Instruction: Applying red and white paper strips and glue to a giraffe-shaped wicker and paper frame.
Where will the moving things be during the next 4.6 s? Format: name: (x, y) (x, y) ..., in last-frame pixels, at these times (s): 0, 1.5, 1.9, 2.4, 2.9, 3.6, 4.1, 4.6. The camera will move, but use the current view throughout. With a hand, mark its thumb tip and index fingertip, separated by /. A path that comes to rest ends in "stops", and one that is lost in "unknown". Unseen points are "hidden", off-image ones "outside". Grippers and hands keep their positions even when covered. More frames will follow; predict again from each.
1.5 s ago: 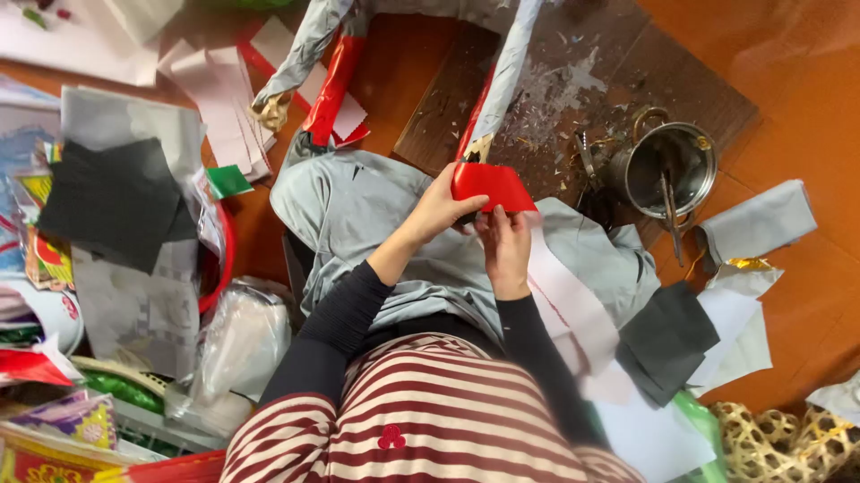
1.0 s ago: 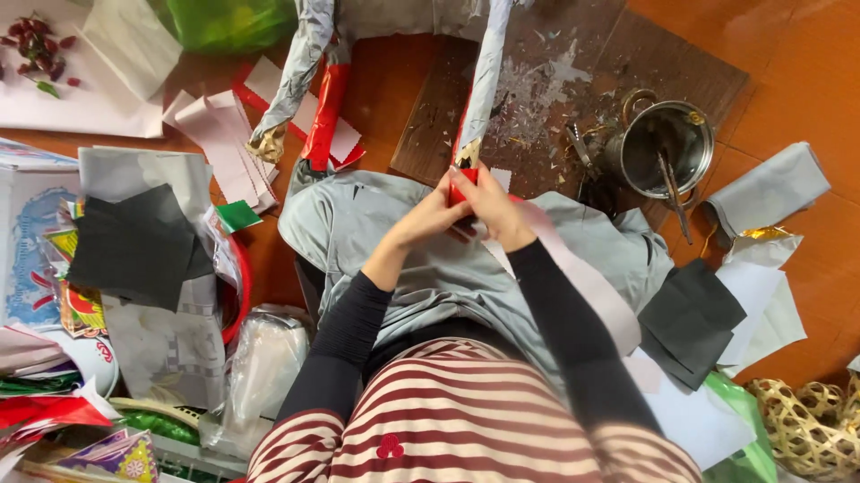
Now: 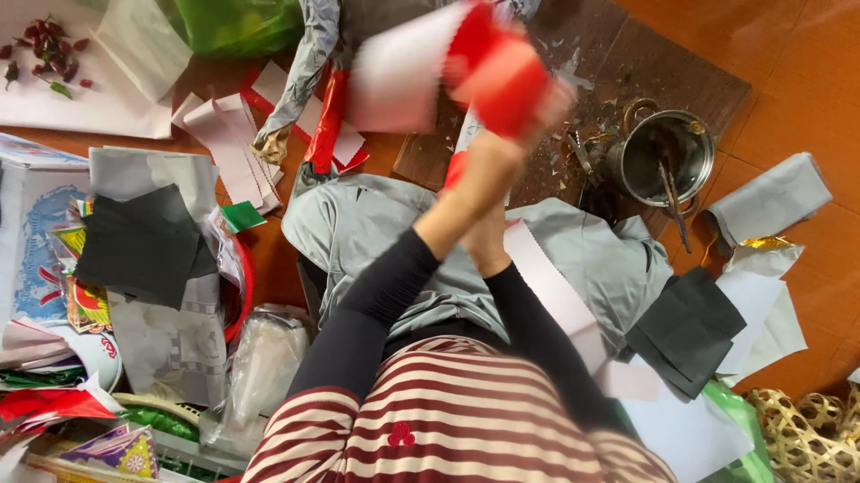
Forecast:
giraffe-shaped wicker and paper frame: (396, 20) outside outside outside outside outside outside (409, 11)
red paper strip with white back: (477, 67) (518, 170) (422, 159) (387, 131) (410, 163) (372, 33) (511, 142) (512, 166)
left hand: (508, 155)/(516, 148) (477, 184)/(461, 144) (455, 175)/(418, 127) (364, 112)/(336, 71) (454, 183)/(451, 180) (457, 65)/(450, 75) (480, 153)/(462, 123) (484, 171)/(464, 138)
right hand: (456, 197)/(479, 165) (457, 148)/(453, 140) (466, 144)/(459, 130) (464, 143)/(460, 133) (470, 136)/(464, 124) (447, 178)/(458, 152) (501, 140)/(493, 139) (504, 167)/(489, 188)

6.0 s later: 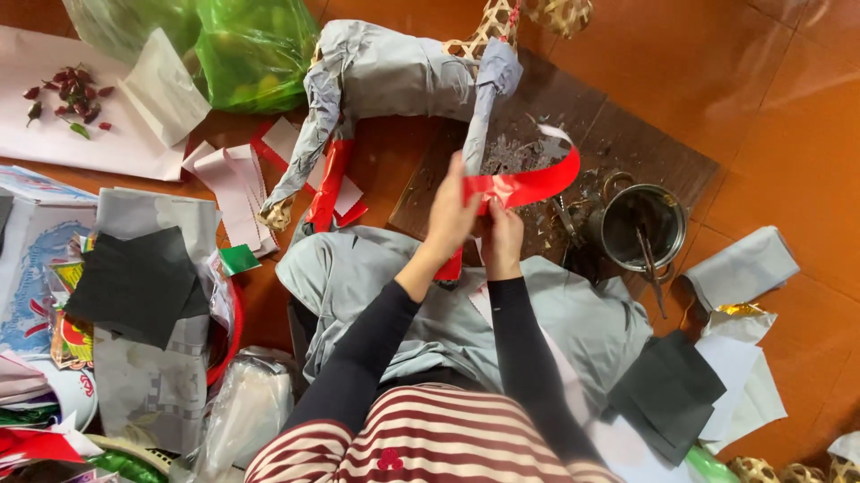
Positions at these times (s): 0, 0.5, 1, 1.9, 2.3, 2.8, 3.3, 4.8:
giraffe-shaped wicker and paper frame: (406, 78) (404, 74) (408, 67) (414, 74) (414, 68) (429, 82) (423, 80) (412, 75)
red paper strip with white back: (524, 185) (480, 192) (434, 142) (462, 182) (468, 164) (474, 187) stops
thin glue stick: (648, 258) (648, 258) (648, 258) (648, 258) (648, 258) (657, 258) (599, 251) (567, 216)
left hand: (481, 198)/(462, 156) (470, 208)/(458, 180) (443, 137)/(419, 91) (477, 194)/(463, 157) (468, 139)/(436, 93) (480, 142)/(488, 133) (477, 135)/(484, 124) (492, 146)/(493, 133)
right hand: (494, 199)/(483, 200) (462, 180)/(462, 187) (456, 179)/(476, 154) (467, 158)/(460, 164) (491, 166)/(494, 150) (655, 291)/(658, 285) (572, 278)/(586, 269) (608, 243)/(601, 231)

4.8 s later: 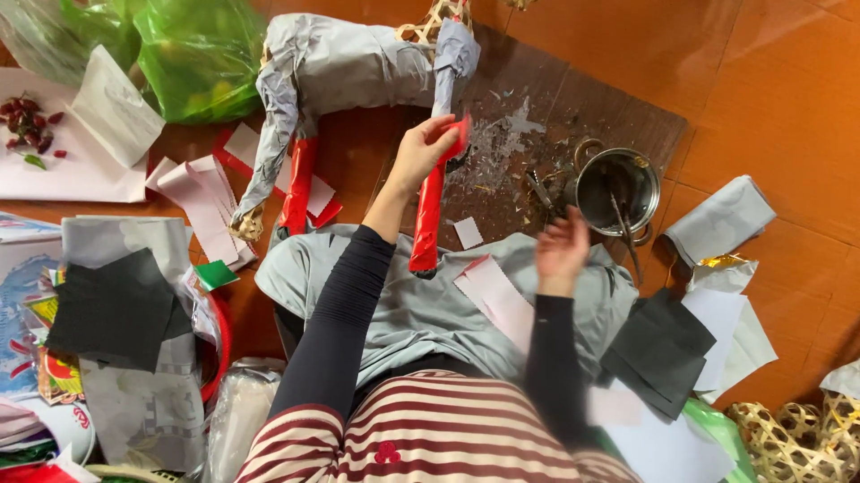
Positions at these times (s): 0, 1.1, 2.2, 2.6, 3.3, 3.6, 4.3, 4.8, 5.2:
giraffe-shaped wicker and paper frame: (363, 67) (360, 69) (393, 42) (462, 68) (443, 40) stops
red paper strip with white back: (437, 174) (442, 155) (462, 178) (568, 141) stops
left hand: (455, 133)/(455, 119) (445, 163)/(427, 143) (251, 203)/(256, 188) (393, 229)/(389, 204) (345, 239)/(351, 227) (301, 253)/(314, 232) (227, 273)/(234, 257) (307, 244)/(315, 242) (400, 251)/(405, 254)
right hand: (581, 217)/(573, 207) (472, 151)/(479, 140) (464, 237)/(444, 231) (626, 224)/(588, 204) (451, 246)/(450, 251) (400, 303)/(389, 299) (368, 320)/(362, 320) (421, 276)/(414, 270) (634, 283)/(632, 268)

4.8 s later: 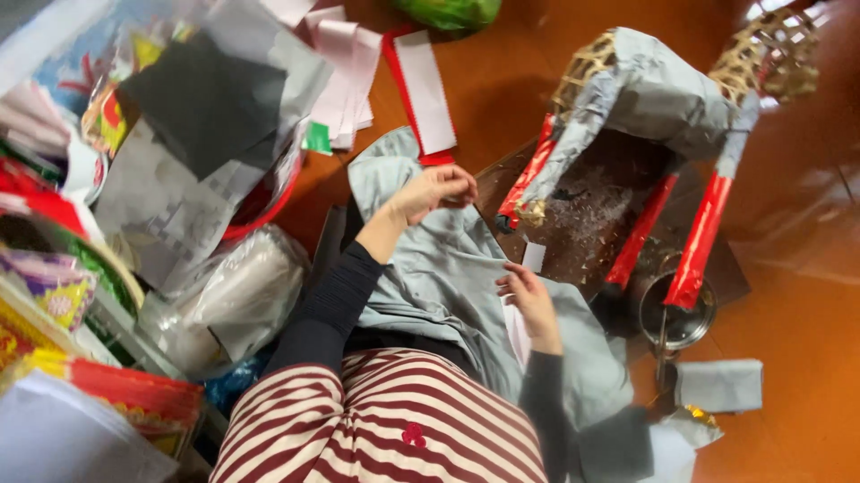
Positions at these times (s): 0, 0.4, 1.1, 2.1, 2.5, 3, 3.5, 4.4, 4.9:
white paper sheet: (672, 453) (672, 453) (672, 453) (672, 453) (672, 453) outside outside (542, 337) (547, 338)
left hand: (464, 181)/(470, 184) (495, 243)/(494, 248) (489, 248)/(493, 248) (479, 253)/(484, 252) (472, 257)/(476, 255) (472, 255)/(478, 254) (478, 263)/(483, 259) (522, 303)/(538, 289) (513, 328)/(533, 315)
right hand: (512, 276)/(504, 267) (678, 406)/(678, 394) outside outside (627, 441)/(653, 449) outside (682, 482)/outside (605, 369)/(615, 358) (566, 337)/(584, 326)

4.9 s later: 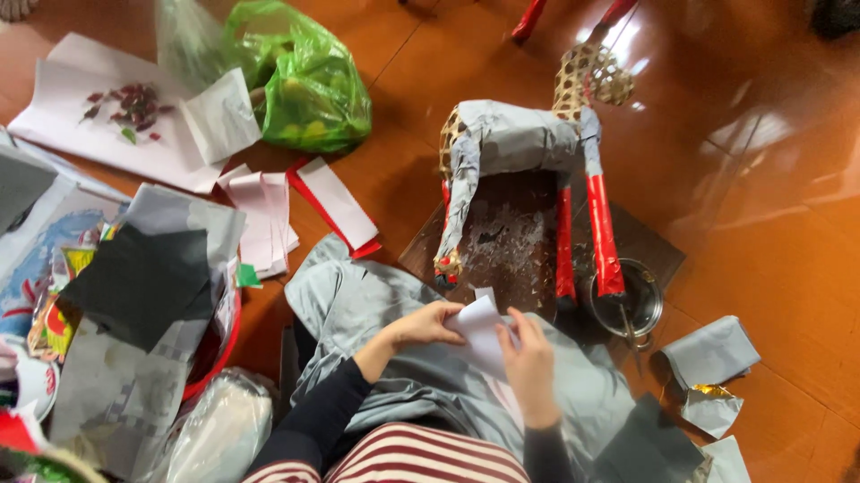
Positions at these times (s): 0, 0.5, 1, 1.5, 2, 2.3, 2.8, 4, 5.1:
giraffe-shaped wicker and paper frame: (519, 140) (519, 140) (519, 140) (519, 142) (517, 141) (503, 156) (506, 170) (506, 170) (493, 197)
white paper sheet: (481, 333) (479, 335) (500, 347) (503, 352) (486, 350) (456, 320) (445, 290) (441, 283) (451, 280)
left hand: (463, 345)/(476, 326) (463, 346)/(475, 325) (438, 302)/(447, 298) (455, 261)/(448, 241) (459, 274)/(457, 254) (447, 301)/(448, 271) (448, 233)/(438, 245) (432, 222)/(431, 223) (458, 301)/(456, 285)
right hand: (501, 327)/(511, 311) (495, 327)/(503, 316) (534, 330)/(540, 326) (534, 336)/(539, 333) (514, 335)/(514, 332) (480, 277)/(477, 276) (470, 237)/(474, 240) (451, 240)/(448, 235) (461, 260)/(460, 254)

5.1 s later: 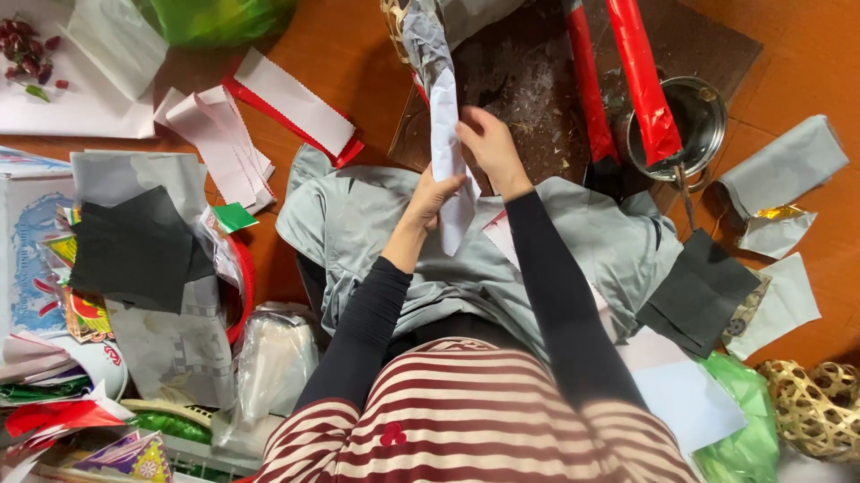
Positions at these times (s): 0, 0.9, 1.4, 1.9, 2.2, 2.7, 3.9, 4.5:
giraffe-shaped wicker and paper frame: (484, 16) outside outside (505, 68) (505, 77) (511, 73) (492, 2) outside
white paper sheet: (449, 161) (435, 143) (435, 123) (446, 136) (442, 134) (443, 133) (408, 103) (402, 113)
left hand: (465, 178)/(460, 155) (462, 171)/(455, 158) (459, 167)/(456, 157) (462, 179)/(469, 170) (463, 174)/(459, 173) (460, 177)/(458, 173) (415, 151)/(416, 146) (410, 163)/(414, 152)
right hand: (457, 127)/(456, 117) (449, 218)/(443, 204) (447, 196)/(444, 194) (462, 178)/(459, 174) (484, 187)/(477, 193) (456, 199)/(454, 213) (686, 277)/(685, 274) outside

